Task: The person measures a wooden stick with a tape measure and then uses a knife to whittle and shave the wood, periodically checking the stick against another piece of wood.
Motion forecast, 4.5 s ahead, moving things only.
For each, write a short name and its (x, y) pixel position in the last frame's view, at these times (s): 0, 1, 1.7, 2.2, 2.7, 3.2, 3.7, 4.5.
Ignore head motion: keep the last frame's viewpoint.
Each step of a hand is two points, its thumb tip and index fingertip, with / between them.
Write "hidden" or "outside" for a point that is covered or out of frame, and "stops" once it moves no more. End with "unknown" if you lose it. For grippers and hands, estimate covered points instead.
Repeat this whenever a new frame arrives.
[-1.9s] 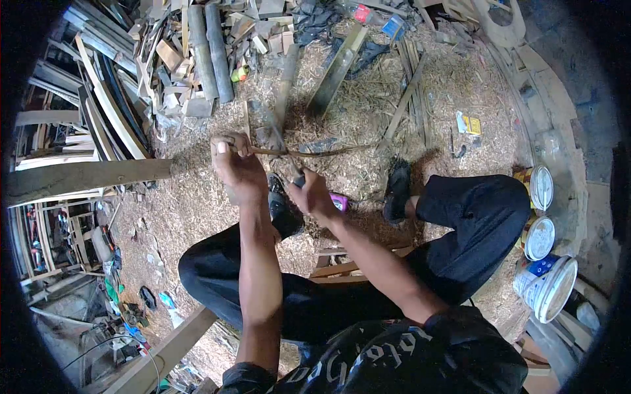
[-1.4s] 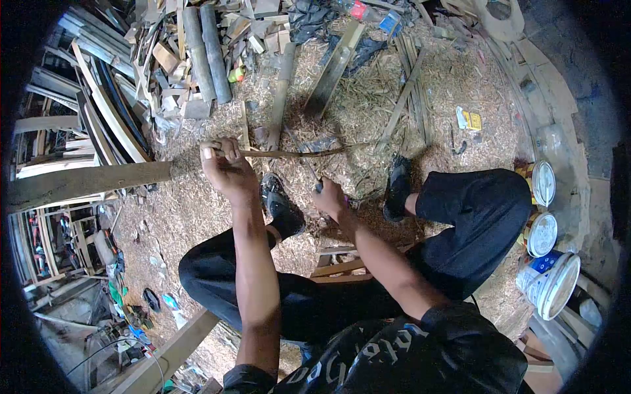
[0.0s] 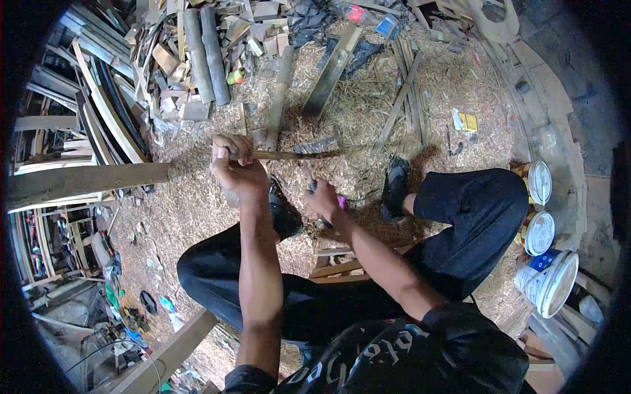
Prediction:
thin wooden stick: (276, 156) (274, 158) (276, 152) (267, 155) (275, 151) (276, 145) (276, 144) (283, 139)
long knife with black handle: (306, 172) (280, 156) (287, 151) (273, 164) (279, 161) (279, 147) (275, 144) (313, 166)
right hand: (306, 191)/(312, 189) (287, 181)/(292, 177) (289, 184)/(298, 179) (277, 189)/(281, 179) (280, 183)/(290, 180) (287, 176)/(295, 172) (284, 175)/(292, 170) (314, 181)/(320, 182)

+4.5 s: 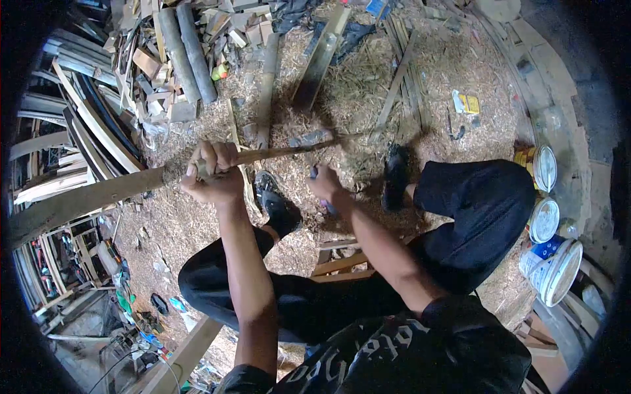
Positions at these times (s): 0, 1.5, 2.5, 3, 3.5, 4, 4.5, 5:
long knife with black handle: (307, 164) (267, 165) (296, 160) (318, 169) (328, 170) (261, 153) (262, 147) (270, 151)
left hand: (189, 168)/(207, 171) (179, 168)/(198, 168) (178, 169)/(197, 165) (180, 166)/(200, 164) (182, 169)/(202, 164) (187, 162)/(209, 164) (196, 159)/(219, 165) (195, 174)/(222, 174)
right hand: (309, 179)/(315, 179) (276, 187)/(280, 183) (301, 183)/(308, 178) (319, 189)/(325, 184) (328, 185)/(334, 176) (273, 185)/(278, 177) (276, 179)/(281, 171) (284, 182)/(287, 177)

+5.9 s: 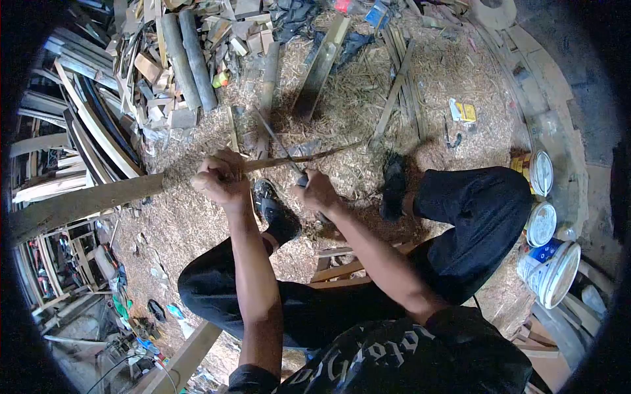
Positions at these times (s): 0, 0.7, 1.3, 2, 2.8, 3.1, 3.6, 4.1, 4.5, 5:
thin wooden stick: (266, 163) (270, 153) (257, 143) (240, 137) (238, 133) (230, 139) (226, 146) (242, 157) (231, 160) (222, 166)
long knife with black handle: (290, 160) (265, 151) (288, 152) (290, 155) (313, 169) (310, 170) (301, 176) (263, 168) (290, 182) (266, 175)
left hand: (193, 173)/(225, 176) (190, 174)/(226, 178) (178, 156)/(216, 167) (175, 143)/(211, 147) (182, 117)/(219, 132) (190, 134)/(214, 121) (238, 155)/(243, 150) (257, 162)/(250, 156) (248, 164)/(243, 164) (233, 165)/(230, 164)
right hand: (294, 189)/(303, 185) (277, 189)/(282, 182) (293, 179)/(302, 179) (296, 176)/(304, 175) (314, 185)/(319, 184) (314, 187)/(317, 189) (304, 196)/(312, 190) (269, 197)/(280, 189) (294, 201)/(299, 197) (275, 200)/(280, 195)

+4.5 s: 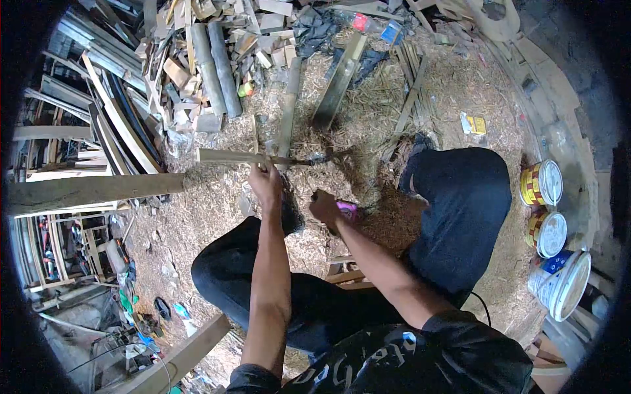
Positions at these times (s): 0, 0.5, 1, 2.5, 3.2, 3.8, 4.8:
thin wooden stick: (254, 158) (245, 163) (252, 156) (321, 202) (298, 185) (285, 163) (279, 162)
long knife with black handle: (308, 185) (285, 176) (321, 189) (327, 160) (332, 174) (321, 171) (288, 161)
left hand: (270, 162)/(264, 163) (255, 162)/(252, 162) (264, 157)/(261, 158) (301, 196)/(298, 176) (298, 202)/(297, 192) (263, 142)/(261, 138) (259, 148)/(260, 152)
right hand: (310, 203)/(315, 200) (292, 199)/(297, 196) (323, 201)/(329, 199) (315, 180)/(320, 182) (321, 179)/(318, 181) (315, 185)/(323, 197) (285, 191)/(297, 191)

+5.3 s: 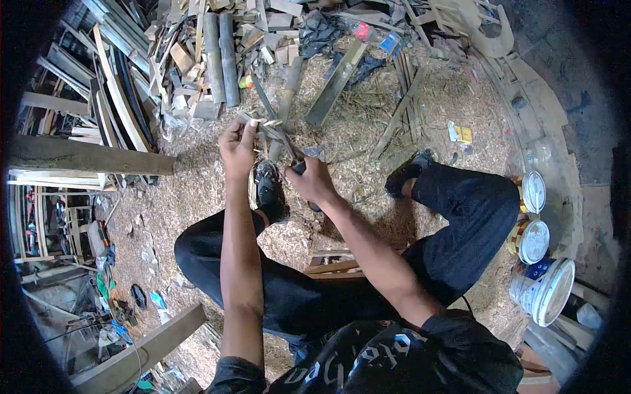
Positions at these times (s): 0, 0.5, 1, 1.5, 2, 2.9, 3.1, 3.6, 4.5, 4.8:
thin wooden stick: (275, 134) (274, 132) (275, 134) (275, 130) (271, 128) (271, 131) (268, 131) (281, 137) (289, 142) (285, 141)
long knife with black handle: (285, 143) (294, 146) (306, 162) (315, 166) (296, 146) (321, 174) (328, 180) (317, 125) (330, 96) (304, 115)
left hand: (255, 123)/(258, 126) (251, 119)/(256, 122) (255, 118)/(257, 116) (248, 117)/(250, 113) (245, 118)/(248, 117) (242, 121)/(244, 118) (236, 120)/(240, 119) (271, 131)/(274, 129) (286, 140)/(287, 136) (283, 136)/(278, 135)
right hand: (287, 168)/(294, 167) (298, 172)/(304, 175) (305, 183)/(315, 186) (311, 184)/(319, 190) (295, 168)/(304, 173) (318, 191)/(326, 197) (323, 192)/(331, 202) (301, 145)/(307, 147) (314, 123)/(325, 126) (289, 148)/(302, 142)

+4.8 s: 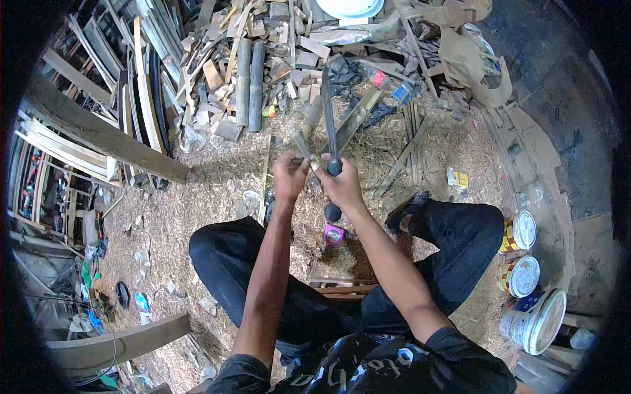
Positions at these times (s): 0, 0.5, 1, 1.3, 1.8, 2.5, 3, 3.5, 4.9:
thin wooden stick: (312, 163) (324, 169) (321, 165) (313, 161) (310, 157) (310, 158) (310, 157) (313, 160) (302, 158)
long knife with black handle: (331, 143) (346, 128) (330, 130) (318, 129) (315, 132) (313, 134) (313, 142) (317, 139) (312, 149)
left hand: (310, 158)/(305, 157) (321, 172)/(321, 159) (321, 155)/(321, 142) (304, 150)/(303, 141) (306, 147)/(303, 139) (304, 145)/(301, 135) (305, 146)/(303, 136) (308, 124)/(302, 89) (302, 147)/(302, 135)
right hand: (316, 167)/(325, 165) (328, 154)/(335, 148) (320, 160)/(325, 151) (315, 167)/(322, 155) (314, 169)/(321, 157) (313, 169)/(319, 159) (315, 173)/(322, 163) (320, 176)/(325, 167) (319, 179)/(322, 174)

